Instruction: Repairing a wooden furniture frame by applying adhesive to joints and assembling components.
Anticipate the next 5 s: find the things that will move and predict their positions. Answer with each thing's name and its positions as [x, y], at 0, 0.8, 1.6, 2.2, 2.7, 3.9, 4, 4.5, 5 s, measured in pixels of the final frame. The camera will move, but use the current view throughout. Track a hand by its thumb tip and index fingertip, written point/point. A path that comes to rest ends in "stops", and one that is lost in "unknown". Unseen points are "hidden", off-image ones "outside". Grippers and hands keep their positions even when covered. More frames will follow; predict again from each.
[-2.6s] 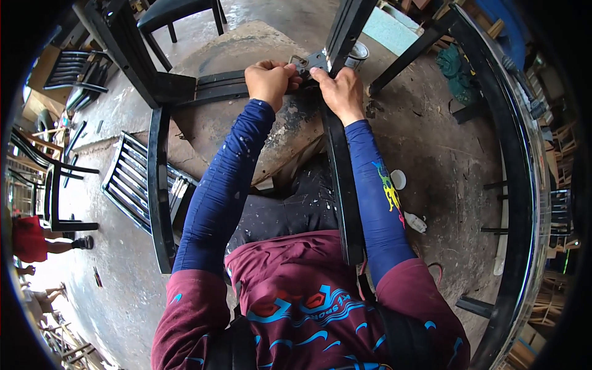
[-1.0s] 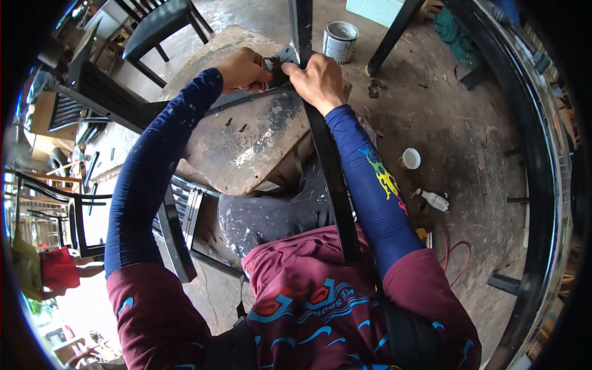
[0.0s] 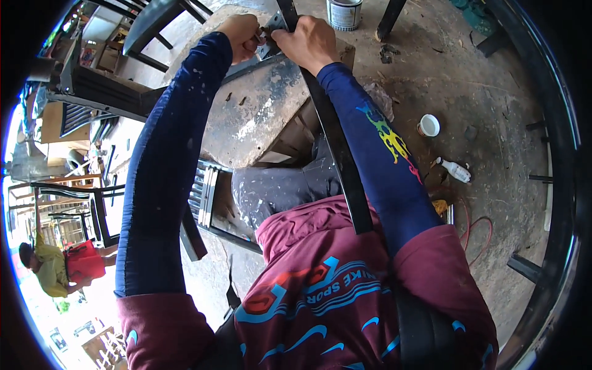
black wooden chair frame: [231, 73] [223, 74] [215, 78] [222, 74] [223, 78] [216, 79] [212, 77] [216, 78] [196, 84]
metal hex key: [258, 39] [250, 37] [237, 22] [245, 18] [247, 36] [239, 26] [239, 25] [236, 49] [251, 46]
left hand: [251, 30]/[253, 41] [251, 32]/[255, 35] [246, 29]/[240, 30] [252, 26]/[245, 28] [248, 33]/[247, 34] [242, 29]/[250, 21] [231, 17]/[237, 10] [240, 32]/[242, 33] [249, 44]/[249, 42]

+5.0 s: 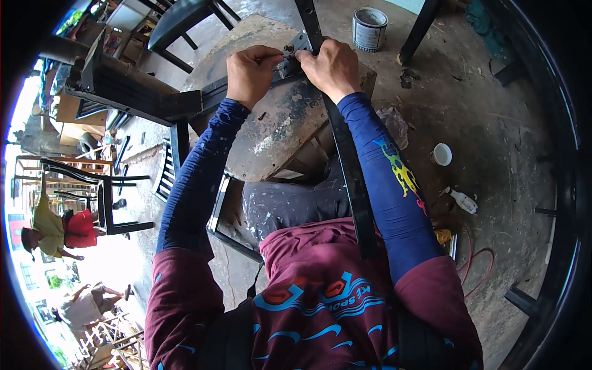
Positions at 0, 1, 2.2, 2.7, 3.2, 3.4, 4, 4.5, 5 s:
black wooden chair frame: [222, 89] [222, 88] [243, 81] [226, 88] [236, 83] [240, 82] [247, 80] [248, 79] [253, 76]
metal hex key: [280, 58] [288, 51] [299, 86] [259, 53] [271, 53] [276, 53] [292, 54] [284, 59] [288, 59]
left hand: [278, 57]/[278, 55] [282, 51]/[284, 45] [287, 97]/[295, 89] [251, 60]/[253, 54] [274, 47]/[271, 46] [282, 44]/[279, 43] [287, 55]/[293, 57] [289, 58]/[296, 59] [290, 65]/[294, 65]
right hand: [299, 51]/[319, 56] [303, 50]/[325, 53] [303, 49]/[332, 49] [310, 47]/[330, 36] [312, 31]/[331, 27] [310, 41]/[319, 35] [313, 46]/[331, 35] [309, 47]/[326, 39] [310, 46]/[330, 42]

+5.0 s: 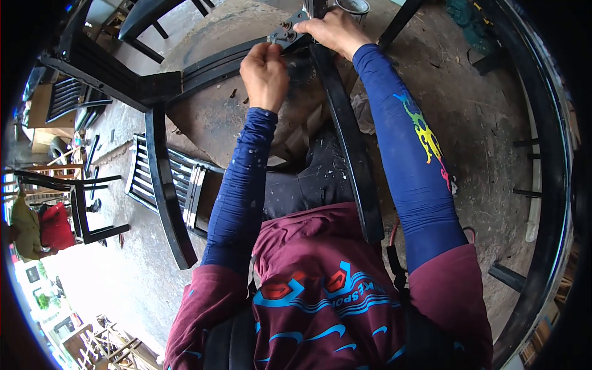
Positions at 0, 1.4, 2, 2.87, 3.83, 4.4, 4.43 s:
black wooden chair frame: [231, 60] [218, 66] [195, 71] [170, 81] [230, 62] [244, 59] [242, 59]
metal hex key: [271, 41] [275, 36] [271, 29] hidden hidden hidden hidden
left hand: [274, 47]/[277, 48] [266, 39]/[269, 30] [254, 38]/[276, 27] [270, 38]/[260, 38] [233, 38]/[244, 33] [290, 20]/[278, 37] [293, 21]/[279, 37]

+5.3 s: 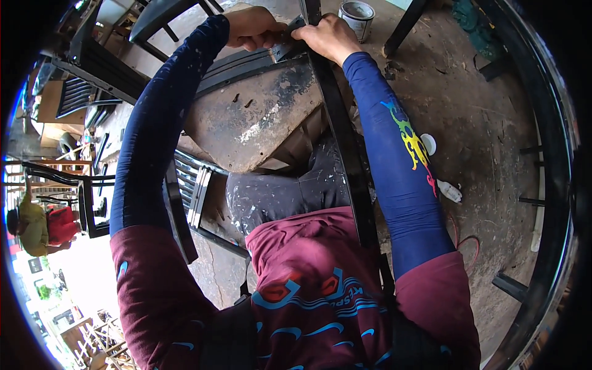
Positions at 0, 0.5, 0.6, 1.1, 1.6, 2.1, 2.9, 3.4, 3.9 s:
black wooden chair frame: [236, 67] [238, 65] [237, 67] [243, 69] [241, 72] [246, 70] [229, 68] [228, 70] [213, 74]
metal hex key: hidden hidden hidden [275, 54] [280, 51] [283, 47] [288, 40] [286, 38] [280, 52]
left hand: [287, 25]/[271, 44] [279, 24]/[268, 34] [262, 38]/[257, 47] [297, 30]/[288, 53] [295, 39]/[282, 57] [292, 42]/[293, 40] [282, 36]/[285, 36] [277, 35]/[279, 36] [274, 41]/[274, 42]
right hand: [295, 32]/[315, 26] [298, 33]/[317, 22] [297, 32]/[316, 26] [301, 31]/[317, 25] [304, 30]/[317, 26] [305, 32]/[313, 25] [303, 33]/[326, 17] [299, 30]/[316, 21] [301, 25]/[308, 22]

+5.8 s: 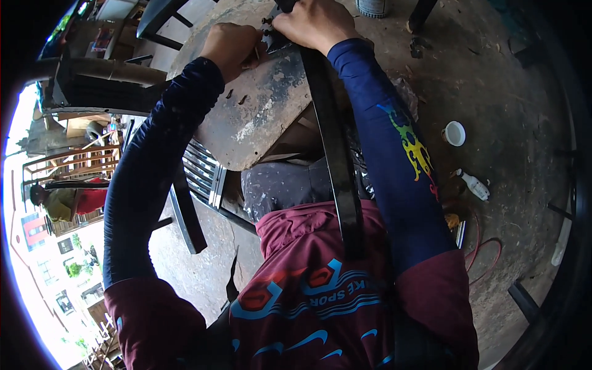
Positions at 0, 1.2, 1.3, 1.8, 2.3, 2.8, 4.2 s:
black wooden chair frame: [176, 85] [202, 76] [205, 74] [199, 75] [217, 69] [219, 66] [209, 73]
metal hex key: [257, 52] [263, 33] [261, 32] [258, 30] hidden hidden [267, 32]
left hand: [257, 40]/[258, 45] [259, 31]/[257, 32] [257, 29]/[256, 37] [252, 28]/[257, 39] [255, 24]/[268, 39] [274, 39]/[266, 40] [261, 30]/[258, 41]
right hand: [278, 14]/[301, 13] [282, 12]/[300, 11] [284, 11]/[301, 10] [282, 7]/[305, 8] [289, 20]/[293, 12] [290, 17]/[306, 10] [284, 11]/[304, 16]

